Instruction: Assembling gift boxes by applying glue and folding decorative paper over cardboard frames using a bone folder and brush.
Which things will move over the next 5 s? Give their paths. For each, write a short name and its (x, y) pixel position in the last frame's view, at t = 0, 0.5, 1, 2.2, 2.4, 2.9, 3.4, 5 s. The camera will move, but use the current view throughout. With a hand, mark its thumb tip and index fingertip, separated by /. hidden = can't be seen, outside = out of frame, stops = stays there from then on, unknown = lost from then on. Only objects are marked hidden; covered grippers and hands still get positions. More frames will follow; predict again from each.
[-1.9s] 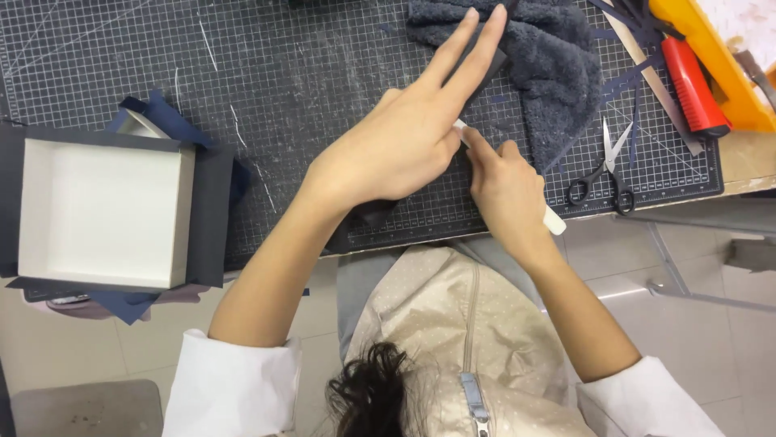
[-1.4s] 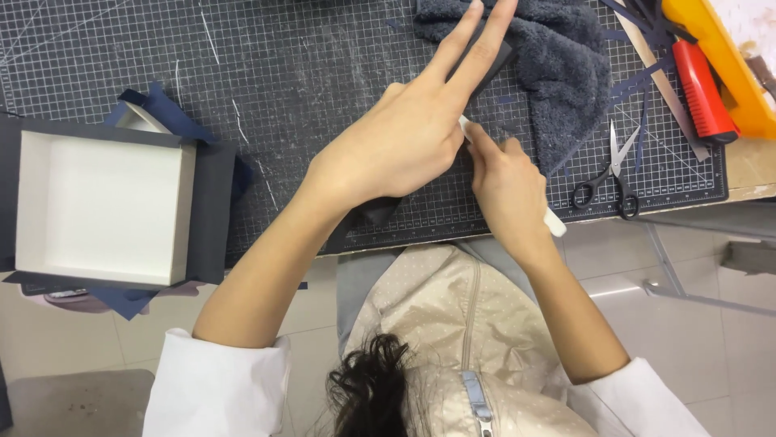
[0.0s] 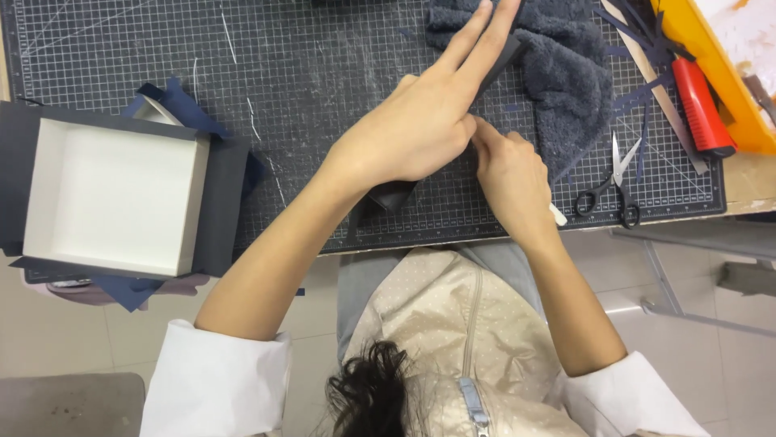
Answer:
white bone folder: (517, 169) (522, 171) (479, 231) (478, 227) (483, 224) (504, 210) (615, 176) (612, 163)
left hand: (454, 116)/(520, 1) (459, 111)/(514, 7) (461, 113)/(506, 42) (472, 102)/(501, 54) (474, 104)/(501, 57) (475, 106)/(507, 42) (473, 106)/(512, 20) (471, 106)/(510, 15)
right hand: (483, 139)/(474, 120) (489, 137)/(480, 113) (445, 203)/(433, 181) (443, 208)/(438, 221) (443, 202)/(443, 222) (478, 195)/(471, 172) (605, 176)/(585, 147) (609, 163)/(619, 131)

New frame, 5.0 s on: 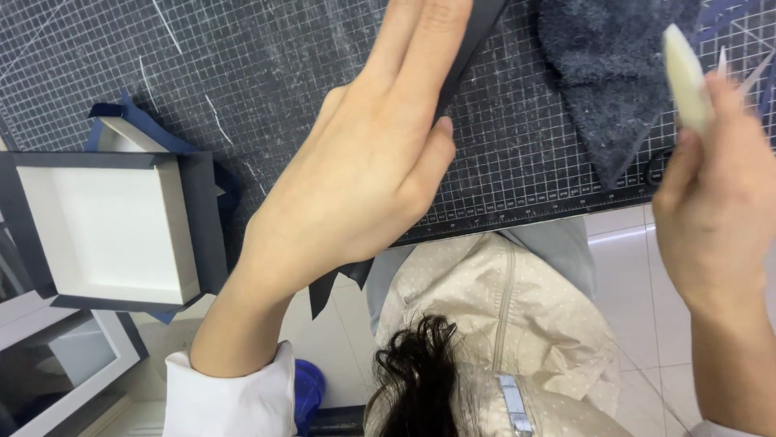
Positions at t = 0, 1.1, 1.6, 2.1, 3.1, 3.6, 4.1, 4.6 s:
white cardboard box with dark paper flaps: (406, 134) (365, 149) (373, 165) (377, 161) (374, 129) (397, 132) (405, 117) (404, 119)
white bone folder: (701, 121) (660, 157) (695, 89) (689, 83) stops
wooden glue brush: hidden hidden hidden hidden outside outside outside (492, 307)
left hand: (437, 118)/outside (337, 202)/(252, 168) (275, 206)/(272, 203) (274, 205)/(281, 184) (319, 203)/(324, 195) (421, 229)/(417, 222) (425, 219)/(416, 192) (418, 235)/(385, 186)
right hand: (694, 128)/(716, 77) (658, 172)/(660, 135) (645, 90)/(680, 40) (582, 138)/(600, 102) outside outside unknown

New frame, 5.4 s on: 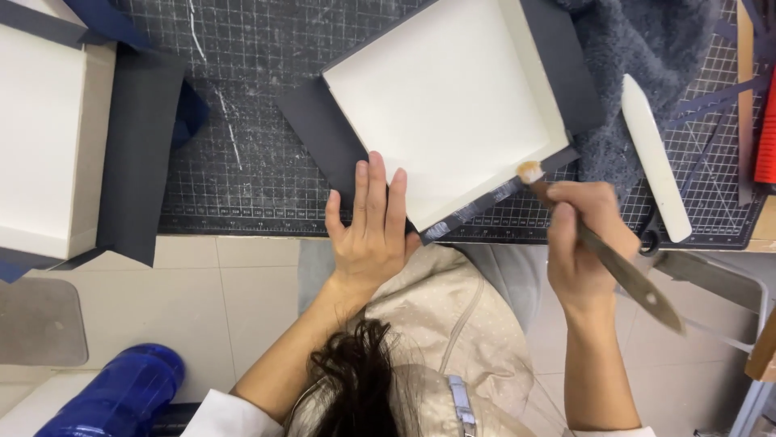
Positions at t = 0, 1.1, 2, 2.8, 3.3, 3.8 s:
wooden glue brush: (597, 245) (500, 315) (577, 264) (701, 257) (647, 264) (656, 223)
left hand: (421, 236)/(399, 171) (419, 239)/(395, 174) (421, 241)/(394, 174) (426, 240)/(397, 175) (465, 223)/(460, 171) (503, 187)/(495, 162)
right hand: (583, 205)/(565, 199) (464, 273)/(453, 264) (538, 222)/(526, 217) (658, 197)/(634, 200) (621, 210)/(597, 205) (626, 182)/(601, 181)

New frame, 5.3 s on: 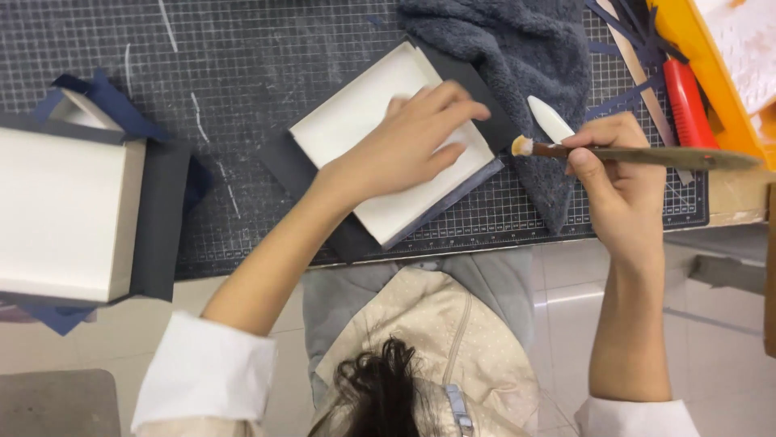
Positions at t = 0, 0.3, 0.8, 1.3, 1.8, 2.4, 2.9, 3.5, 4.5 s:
white cardboard box with dark paper flaps: (392, 143) (399, 142) (400, 145) (400, 145) (401, 145) (388, 147) (388, 144) (380, 151) (386, 162)
wooden glue brush: (633, 154) (547, 153) (530, 143) (545, 145) (559, 150) (445, 226) (430, 214) (744, 171) hidden
left hand: (463, 151)/(481, 118) (474, 166)/(489, 157) (457, 176)/(490, 148) (454, 167)/(491, 151) (456, 168)/(490, 152) (372, 266)/(361, 194) (378, 253)/(346, 182) (343, 251)/(333, 153) (422, 29)/(439, 29)
right hand: (577, 147)/(569, 148) (513, 154)/(506, 155) (512, 144)/(507, 147) (520, 141)/(515, 148) (528, 143)/(522, 150) (389, 234)/(406, 236) (387, 219)/(397, 225) (681, 119)/(677, 131) (500, 147)/(495, 137)

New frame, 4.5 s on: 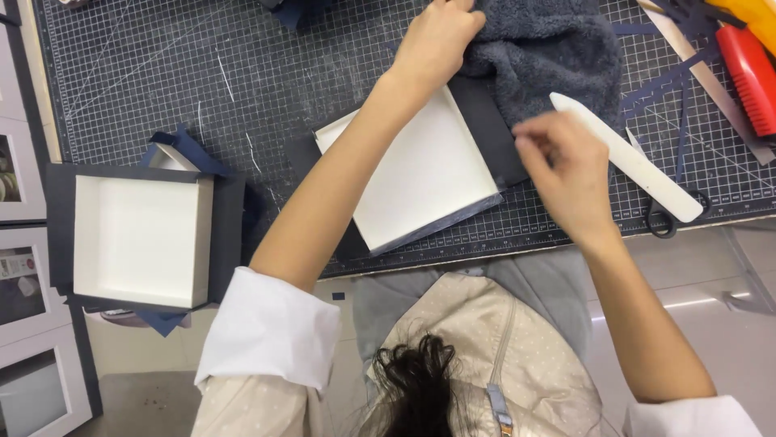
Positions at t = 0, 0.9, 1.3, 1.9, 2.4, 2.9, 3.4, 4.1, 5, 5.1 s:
white cardboard box with dark paper flaps: (410, 168) (405, 159) (405, 156) (401, 156) (393, 151) (402, 151) (395, 149) (404, 160) (417, 148) (418, 147)
white bone folder: (627, 158) (627, 158) (627, 158) (627, 158) (619, 134) (545, 208) (427, 294) (483, 190) stops
left hand: (442, 38)/(458, 35) (333, 211)/(337, 220) (363, 240)/(363, 239) (372, 244)/(354, 253) (399, 214)/(366, 245) (475, 195)/(466, 162) (451, 132)/(469, 151) (446, 235)/(464, 185) (448, 213)/(447, 214) (421, 222)/(418, 223)
right hand: (521, 140)/(514, 131) (495, 188)/(517, 198) (488, 189)/(514, 201) (496, 183)/(515, 191) (575, 118)/(586, 108) (545, 197)/(540, 156) (432, 287)/(414, 257) (511, 205)/(497, 210) (495, 187)/(500, 200) (496, 187)/(499, 200)

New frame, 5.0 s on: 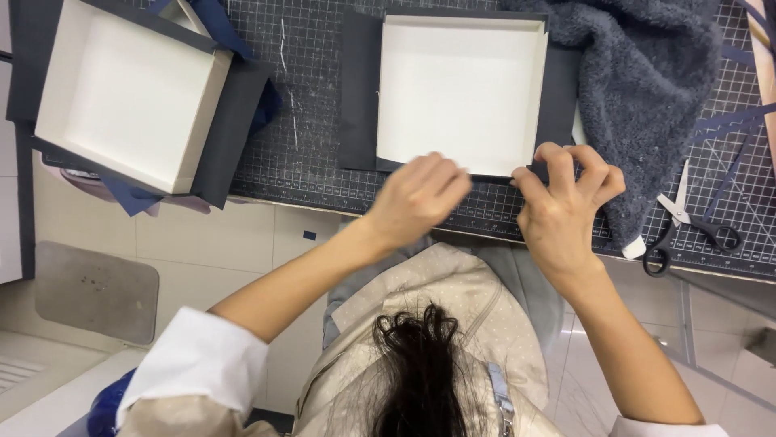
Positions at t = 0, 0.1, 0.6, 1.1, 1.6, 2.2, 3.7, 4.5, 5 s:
white cardboard box with dark paper flaps: (461, 97) (462, 96) (455, 98) (451, 99) (483, 117) (441, 106) stops
white bone folder: (580, 134) (580, 134) (580, 134) (580, 134) (564, 166) (482, 99) (366, 154) (559, 102) (488, 107)
left hand: (467, 178)/(465, 178) (437, 178)/(433, 178) (412, 174)/(413, 172) (387, 168)/(384, 175) (452, 217)/(432, 220) (446, 236)/(453, 155) (444, 230)/(430, 145) (443, 227)/(442, 152) (453, 206)/(453, 146)
right hand: (525, 167)/(523, 182) (525, 167)/(522, 181) (466, 166)/(466, 176) (569, 174)/(569, 157) (602, 168)/(618, 146) (564, 157)/(580, 102) (463, 217)/(478, 176) (568, 171)/(585, 126) (514, 171)/(520, 137)

